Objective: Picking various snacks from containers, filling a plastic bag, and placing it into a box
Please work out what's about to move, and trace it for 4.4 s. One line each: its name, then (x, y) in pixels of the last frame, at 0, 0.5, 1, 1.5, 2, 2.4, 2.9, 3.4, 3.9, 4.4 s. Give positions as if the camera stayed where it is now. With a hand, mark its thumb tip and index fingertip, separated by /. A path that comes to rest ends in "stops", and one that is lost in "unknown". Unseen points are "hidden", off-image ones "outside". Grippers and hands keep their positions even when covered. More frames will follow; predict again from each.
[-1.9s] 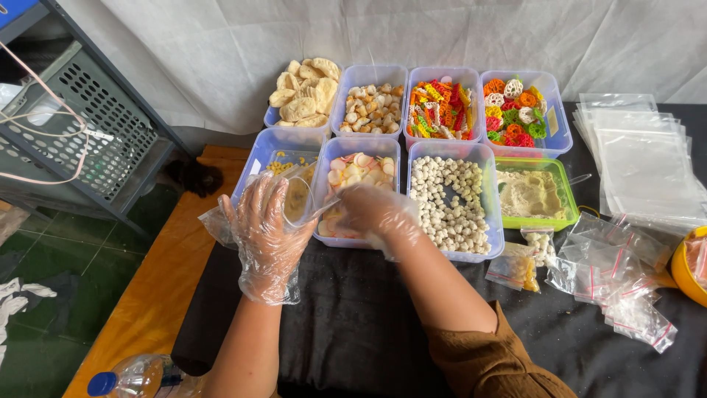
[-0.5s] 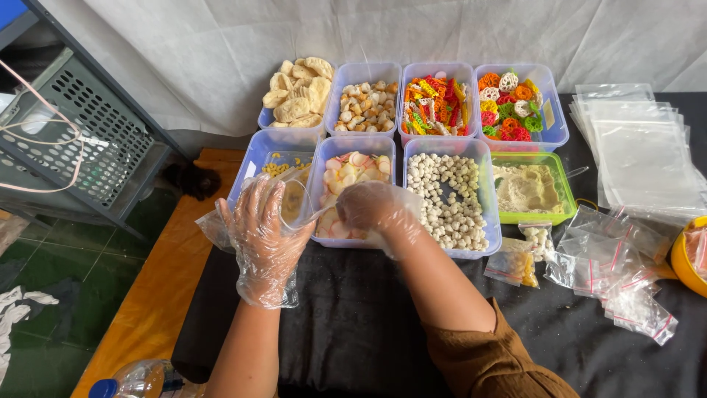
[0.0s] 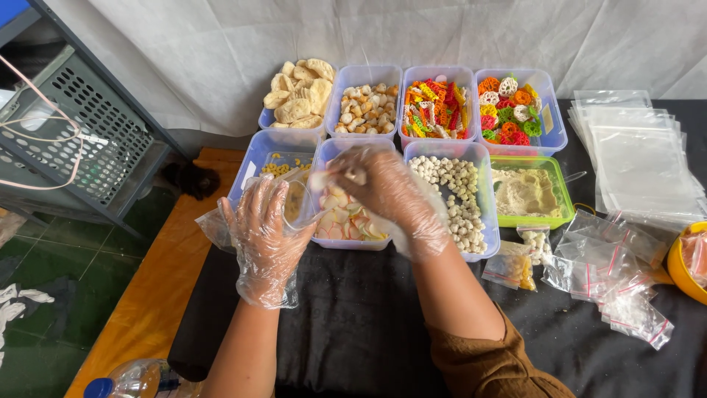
right hand: (332, 175)/(329, 170) (329, 225)/(330, 214) (329, 227)/(333, 215) (330, 187)/(323, 185) (348, 208)/(344, 208) (350, 236)/(347, 221) (331, 185)/(323, 179) (368, 219)/(364, 212) (326, 190)/(316, 180) (350, 211)/(350, 202)

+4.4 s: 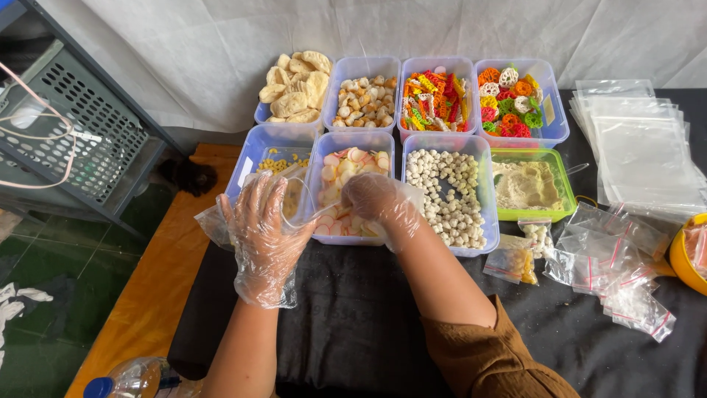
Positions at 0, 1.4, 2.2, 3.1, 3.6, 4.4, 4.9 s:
right hand: (349, 207)/(349, 198) (325, 178)/(320, 174) (357, 200)/(351, 194) (321, 178)/(314, 170) (354, 221)/(363, 196) (327, 184)/(325, 176) (351, 211)/(349, 208)

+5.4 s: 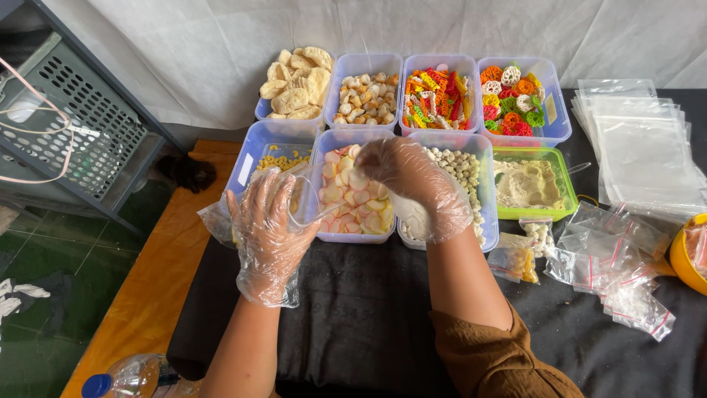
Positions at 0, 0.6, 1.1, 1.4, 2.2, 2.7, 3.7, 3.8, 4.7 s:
clear plastic zip bag: (277, 200) (280, 202) (278, 201) (284, 181) (318, 164) (314, 163) (248, 154) (248, 154) (275, 141)
left hand: (324, 204)/(292, 181) (329, 207)/(294, 180) (329, 211)/(290, 178) (319, 215)/(257, 177) (252, 187)/(253, 183) (271, 183)/(271, 174) (217, 183)/(239, 176) (216, 183)/(240, 176) (222, 179)/(244, 172)
right hand: (359, 173)/(355, 168) (340, 137)/(344, 141) (304, 230)/(303, 217) (325, 183)/(314, 178) (374, 149)/(374, 151) (363, 145)/(366, 147) (359, 104)/(371, 101) (351, 109)/(376, 106) (362, 100)/(369, 114)

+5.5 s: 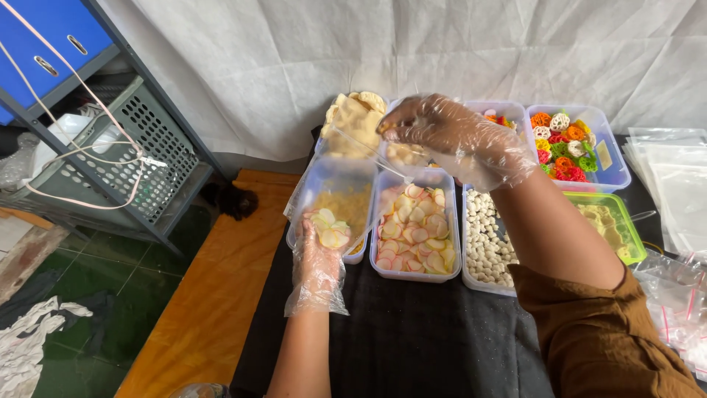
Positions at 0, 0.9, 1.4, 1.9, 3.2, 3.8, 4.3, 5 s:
clear plastic zip bag: (345, 177) (347, 187) (344, 182) (282, 183) (327, 185) (332, 181) (316, 186) (332, 180)
left hand: (302, 214)/(310, 207) (297, 213)/(316, 208) (304, 217)/(311, 210) (263, 222)/(274, 211) (275, 215)/(292, 207) (286, 222)/(298, 207) (279, 223)/(294, 212) (282, 214)/(301, 207)
right hand: (382, 140)/(377, 132) (399, 145)/(393, 140) (390, 123)/(389, 118) (359, 145)/(357, 139) (359, 155)/(357, 156) (376, 115)/(385, 117) (399, 94)/(400, 96) (400, 135)/(398, 139)

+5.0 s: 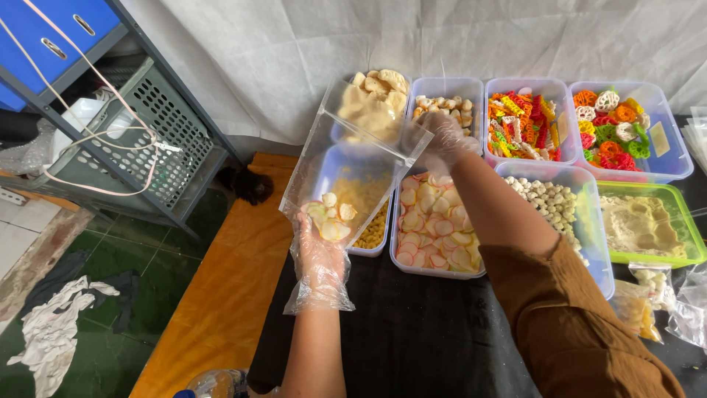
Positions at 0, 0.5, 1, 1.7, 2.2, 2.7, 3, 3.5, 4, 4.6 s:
clear plastic zip bag: (349, 171) (349, 173) (336, 177) (343, 171) (354, 178) (473, 264) (545, 304) (533, 142) (511, 153) (529, 164)
orange-brown snack piece: hidden (396, 105) (337, 196) (348, 195) (363, 200) (433, 278) (502, 320) hidden hidden hidden
small cream snack puff: hidden hidden hidden (396, 93) (400, 115) (505, 307) (541, 315) hidden hidden hidden
left hand: (297, 209)/(316, 200) (300, 215)/(313, 203) (293, 216)/(308, 201) (296, 216)/(307, 206) (314, 213)/(323, 201) (403, 252)/(390, 224) (485, 272)/(458, 249) (472, 181)/(500, 177) (459, 170)/(471, 178) (466, 169)/(471, 181)
right hand: (423, 119)/(421, 124) (399, 119)/(396, 101) (437, 135)/(408, 119) (393, 98)/(397, 82) (402, 108)/(403, 99) (537, 290)/(488, 271) (640, 360)/(585, 279) outside (625, 170)/(619, 162) (705, 118)/outside

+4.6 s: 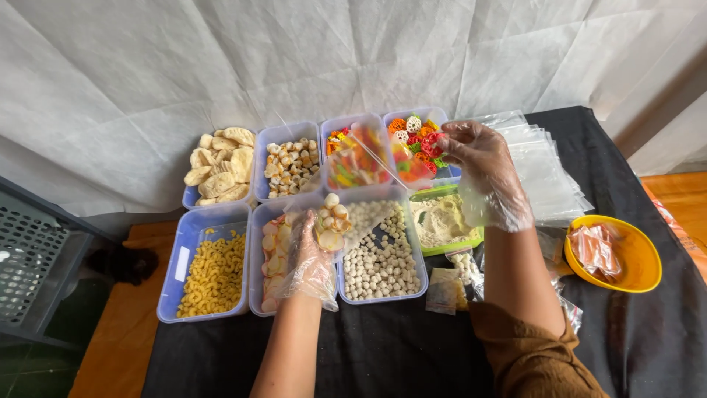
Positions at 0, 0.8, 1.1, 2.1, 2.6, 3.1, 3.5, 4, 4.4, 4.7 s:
clear plastic zip bag: (356, 188) (370, 194) (344, 185) (353, 187) (355, 189) (333, 181) (348, 186) stops
red lattice wheel cracker: (433, 144) (420, 171) (349, 196) (361, 210) (362, 213) (336, 201) (349, 206) (348, 206) (350, 207) (355, 209)
orange lattice wheel cracker: hidden hidden hidden (416, 135) (414, 138) (333, 157) (333, 184) (333, 185) (336, 185) (341, 187)
yellow lattice wheel cracker: hidden hidden hidden hidden hidden hidden hidden hidden (424, 130) (400, 141)
left hand: (304, 204)/(318, 211) (324, 198)/(325, 202) (304, 199)/(319, 209) (300, 204)/(317, 209) (309, 202)/(314, 207) (305, 207)/(315, 206) (298, 204)/(318, 211) stops
right hand: (433, 139)/(441, 129) (418, 159)/(423, 157) (426, 150)/(425, 143) (431, 122)/(412, 122) (444, 124)/(415, 121) (416, 141)/(418, 142) (391, 173)/(417, 197) (401, 151)/(412, 183) (481, 115)/(419, 137) (465, 129)/(407, 135)

